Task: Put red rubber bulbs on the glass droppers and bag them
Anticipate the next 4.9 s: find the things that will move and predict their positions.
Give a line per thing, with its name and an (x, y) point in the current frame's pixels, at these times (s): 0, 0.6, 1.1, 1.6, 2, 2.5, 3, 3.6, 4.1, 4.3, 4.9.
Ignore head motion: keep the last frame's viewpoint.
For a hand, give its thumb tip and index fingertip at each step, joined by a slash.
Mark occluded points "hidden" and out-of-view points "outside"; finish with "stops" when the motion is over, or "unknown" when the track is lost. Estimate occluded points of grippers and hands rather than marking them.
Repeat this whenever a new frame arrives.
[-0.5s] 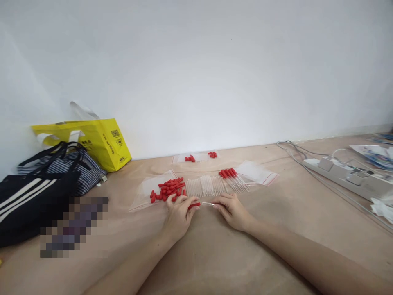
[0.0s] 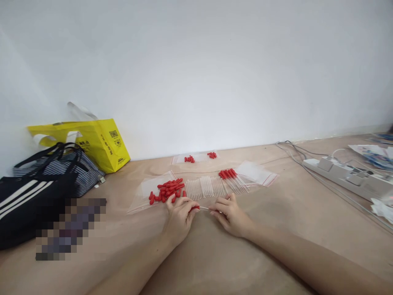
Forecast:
red rubber bulb: (195, 207) (199, 214) (198, 212) (200, 216) (200, 215) (213, 180) (222, 174) stops
glass dropper tube: (210, 210) (210, 213) (210, 210) (211, 213) (211, 213) (221, 187) (227, 183) hidden hidden hidden (227, 184)
red rubber bulb: hidden hidden hidden hidden hidden hidden (182, 210) (177, 212) (187, 214) (188, 212) (192, 211)
glass dropper tube: hidden hidden hidden hidden hidden hidden hidden hidden hidden (220, 192) (214, 202)
left hand: (197, 207)/(199, 209) (200, 214)/(203, 218) (203, 212)/(204, 211) (204, 215)/(204, 218) (203, 214)/(204, 220) (193, 207)/(194, 195) (189, 207)/(189, 204) (182, 208)/(180, 211) (191, 212)/(192, 213) (190, 210)/(192, 212) (193, 210)/(196, 211)
right hand: (213, 213)/(209, 214) (217, 214)/(211, 216) (213, 211)/(209, 211) (215, 213)/(213, 216) (213, 214)/(212, 216) (224, 188)/(222, 188) (231, 180)/(232, 180) (230, 178)/(232, 178) (224, 184)/(226, 187) (225, 185)/(227, 188) (221, 202)/(215, 203)

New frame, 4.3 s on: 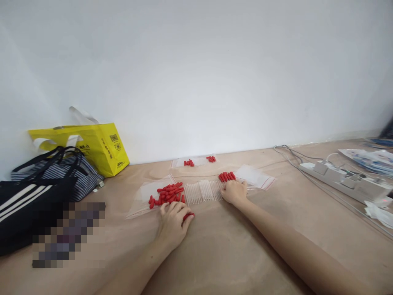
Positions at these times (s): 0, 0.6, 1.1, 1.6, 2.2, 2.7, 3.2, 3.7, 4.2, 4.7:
red rubber bulb: (188, 216) (192, 214) (195, 209) (195, 210) (201, 217) stops
glass dropper tube: (220, 196) (214, 205) (210, 209) (209, 209) (211, 215) stops
left hand: (191, 214)/(192, 216) (193, 214)/(196, 215) (195, 210)/(198, 211) (198, 210)/(200, 211) (201, 216)/(204, 220) (202, 217)/(203, 221) (203, 215)/(205, 211) (203, 215)/(204, 218) (202, 217)/(205, 220) (201, 213)/(204, 216)
right hand: (225, 188)/(227, 192) (221, 206)/(215, 207) (216, 212)/(209, 212) (216, 213)/(207, 212) (220, 214)/(209, 214) (218, 217)/(210, 217) (215, 212)/(211, 212) (217, 212)/(212, 215) (217, 213)/(215, 219) (214, 215)/(213, 217)

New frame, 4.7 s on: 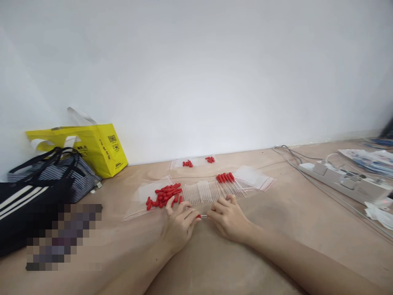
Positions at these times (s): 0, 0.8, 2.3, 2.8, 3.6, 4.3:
red rubber bulb: (198, 217) (220, 179) stops
glass dropper tube: (208, 216) (225, 187) stops
red rubber bulb: hidden hidden (195, 223) (194, 214) (195, 219) (197, 221)
glass dropper tube: hidden hidden (213, 211) (210, 209) (207, 219) (207, 219)
left hand: (199, 215)/(201, 217) (184, 211)/(185, 203) (198, 224)/(197, 218) (194, 214)/(198, 210) (197, 217)/(199, 221) (200, 222)/(201, 224)
right hand: (212, 217)/(211, 218) (226, 184)/(227, 182) (215, 214)/(219, 212) (215, 211)/(211, 212) (213, 221)/(206, 222) (211, 220)/(207, 222)

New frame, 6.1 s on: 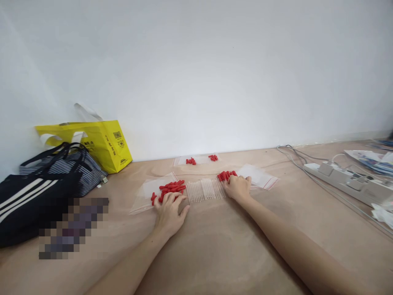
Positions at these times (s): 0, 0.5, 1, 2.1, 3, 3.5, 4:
glass dropper tube: hidden hidden hidden (218, 186) (215, 210) (215, 205) (211, 206)
left hand: (186, 206)/(186, 201) (182, 200)/(181, 196) (180, 198)/(178, 196) (193, 211)/(195, 208) (199, 212)/(202, 210) (197, 209)/(200, 207) (198, 206)/(201, 207)
right hand: (226, 180)/(230, 187) (226, 181)/(229, 186) (222, 186)/(225, 190) (223, 181)/(225, 189) (220, 211)/(221, 212) (218, 204)/(219, 207) (214, 208)/(210, 210)

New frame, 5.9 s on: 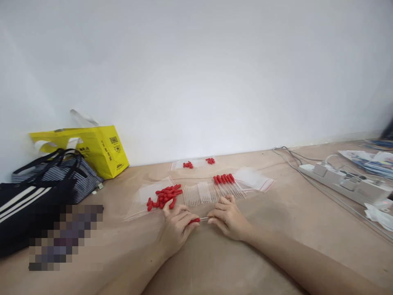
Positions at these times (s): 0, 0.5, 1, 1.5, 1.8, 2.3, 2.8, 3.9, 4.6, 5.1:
red rubber bulb: (195, 220) (196, 222) (197, 220) (210, 184) (215, 180) stops
glass dropper tube: (208, 218) (208, 220) (208, 218) (218, 191) (219, 189) hidden hidden (220, 190) stops
left hand: (198, 221)/(199, 222) (199, 221)/(200, 225) (197, 218)/(200, 222) (184, 208)/(183, 193) (180, 208)/(179, 197) (174, 205)/(172, 205) (173, 204)/(171, 203) (172, 205)/(172, 204) (168, 207)/(169, 211) (191, 216)/(194, 216)
right hand: (209, 219)/(208, 220) (208, 219)/(212, 226) (208, 219)/(209, 223) (220, 195)/(218, 197) (220, 188)/(220, 190) (218, 187)/(217, 189) (217, 190)/(219, 192) (216, 219)/(219, 216) (215, 210)/(217, 213) (218, 210)/(215, 214)

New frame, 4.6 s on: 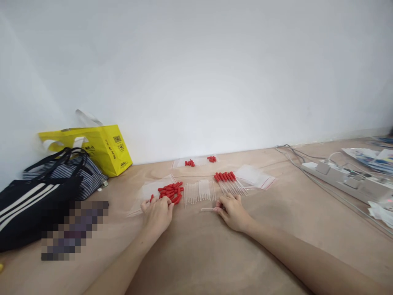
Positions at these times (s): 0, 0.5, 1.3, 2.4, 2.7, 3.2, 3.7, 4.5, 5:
red rubber bulb: hidden (196, 214) (200, 213) (201, 218) (200, 220) (195, 217) (214, 182) stops
glass dropper tube: (211, 210) (215, 209) (213, 209) (211, 217) (209, 218) (209, 216) (219, 190) hidden hidden
left hand: (170, 204)/(171, 208) (192, 213)/(196, 213) (199, 212)/(203, 214) (202, 217)/(204, 222) (203, 219)/(205, 224) (199, 216)/(200, 218) (180, 204)/(178, 201) (180, 201)/(178, 202) (182, 201)/(181, 202)
right hand: (216, 207)/(218, 210) (219, 207)/(216, 211) (215, 208)/(215, 211) (211, 217)/(210, 220) (210, 218)/(208, 223) (215, 214)/(212, 216) (220, 190)/(219, 190) (217, 187)/(216, 189) (216, 186)/(219, 188)

